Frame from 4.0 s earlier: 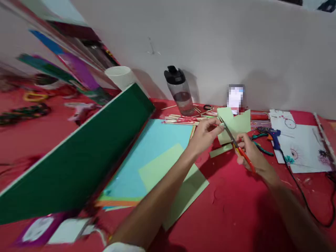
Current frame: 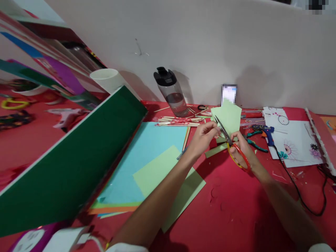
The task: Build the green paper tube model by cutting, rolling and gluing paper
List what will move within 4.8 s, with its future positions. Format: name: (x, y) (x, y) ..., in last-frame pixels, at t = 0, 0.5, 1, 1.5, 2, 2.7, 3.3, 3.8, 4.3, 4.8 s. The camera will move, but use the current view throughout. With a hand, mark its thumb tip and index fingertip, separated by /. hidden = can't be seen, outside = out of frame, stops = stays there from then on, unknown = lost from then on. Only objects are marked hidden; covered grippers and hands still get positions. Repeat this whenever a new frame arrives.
scissors with red and yellow handles: (230, 141) (228, 141) (232, 139) (258, 131) (261, 131) (264, 129) (264, 129) (253, 130) (238, 135) (239, 133)
notched light green paper sheet: (227, 119) (227, 120) (231, 126) (233, 128) (234, 127) (233, 123) (239, 181) (236, 192) stops
tiny light green paper cutout: hidden hidden hidden hidden hidden hidden (227, 164) (229, 159) (230, 150) (232, 147)
left hand: (221, 128)/(217, 135) (222, 130)/(219, 136) (224, 133)/(221, 138) (231, 140)/(228, 146) (232, 141)/(228, 146) (226, 135)/(226, 137) (230, 172)/(222, 174) (228, 166)/(223, 170) (231, 155)/(226, 161) (235, 152)/(229, 158)
right hand: (228, 148)/(232, 142) (233, 147)/(230, 142) (242, 131)/(225, 139) (275, 121)/(250, 131) (277, 117)/(250, 131) (285, 118)/(252, 129) (282, 119)/(252, 126) (247, 139)/(243, 134) (230, 153)/(232, 138) (232, 150)/(232, 135)

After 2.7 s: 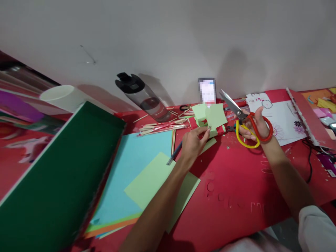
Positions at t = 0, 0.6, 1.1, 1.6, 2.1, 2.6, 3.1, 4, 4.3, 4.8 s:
scissors with red and yellow handles: (243, 117) (243, 116) (234, 120) (221, 127) (222, 125) (225, 118) (227, 117) (216, 133) stops
notched light green paper sheet: (216, 116) (229, 170) (228, 181) stops
tiny light green paper cutout: hidden (215, 158) (217, 153) (216, 144) (218, 140) (217, 135) (216, 132) (201, 125) stops
left hand: (211, 130)/(212, 131) (219, 164)/(212, 167) (217, 159)/(212, 164) (218, 148)/(215, 155) (220, 144)/(217, 151) (220, 140)/(216, 140) (219, 135)/(215, 137) (199, 122)/(197, 126) (198, 122)/(196, 127) (203, 126)/(200, 130)
right hand: (258, 102)/(232, 119) (256, 103)/(232, 115) (228, 130)/(226, 125) (216, 146)/(216, 131) (217, 143)/(216, 128) (218, 136)/(220, 122) (216, 132)/(221, 120) (212, 147)/(213, 137) stops

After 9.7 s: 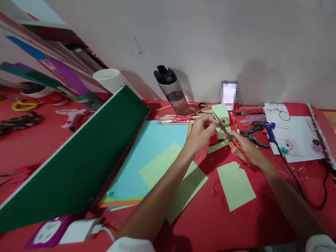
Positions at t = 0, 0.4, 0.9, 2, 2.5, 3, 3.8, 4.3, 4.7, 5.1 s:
left hand: (217, 123)/(215, 127) (219, 125)/(217, 129) (219, 125)/(218, 128) (219, 125)/(217, 128) (219, 126)/(218, 128) (220, 126)/(218, 128) (220, 125)/(218, 128) (222, 125)/(217, 129) (223, 125)/(218, 129) (225, 125)/(218, 129)

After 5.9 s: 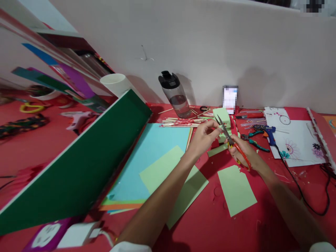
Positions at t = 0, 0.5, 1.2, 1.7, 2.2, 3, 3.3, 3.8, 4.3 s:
scissors with red and yellow handles: (230, 141) (230, 141) (243, 130) (241, 131) (245, 129) (232, 139) stops
tiny light green paper cutout: (220, 127) (220, 127) (230, 139) (230, 140) (231, 139) (221, 128) stops
left hand: (222, 130)/(219, 133) (222, 130)/(219, 133) (231, 141)/(228, 144) (229, 141)/(228, 144) (231, 141)/(229, 143) (221, 127)/(219, 129) stops
right hand: (229, 147)/(225, 145) (228, 148)/(225, 146) (230, 139)/(237, 132) (229, 142)/(235, 132) (232, 140)/(238, 131) (227, 147)/(225, 141) (226, 146)/(223, 143) stops

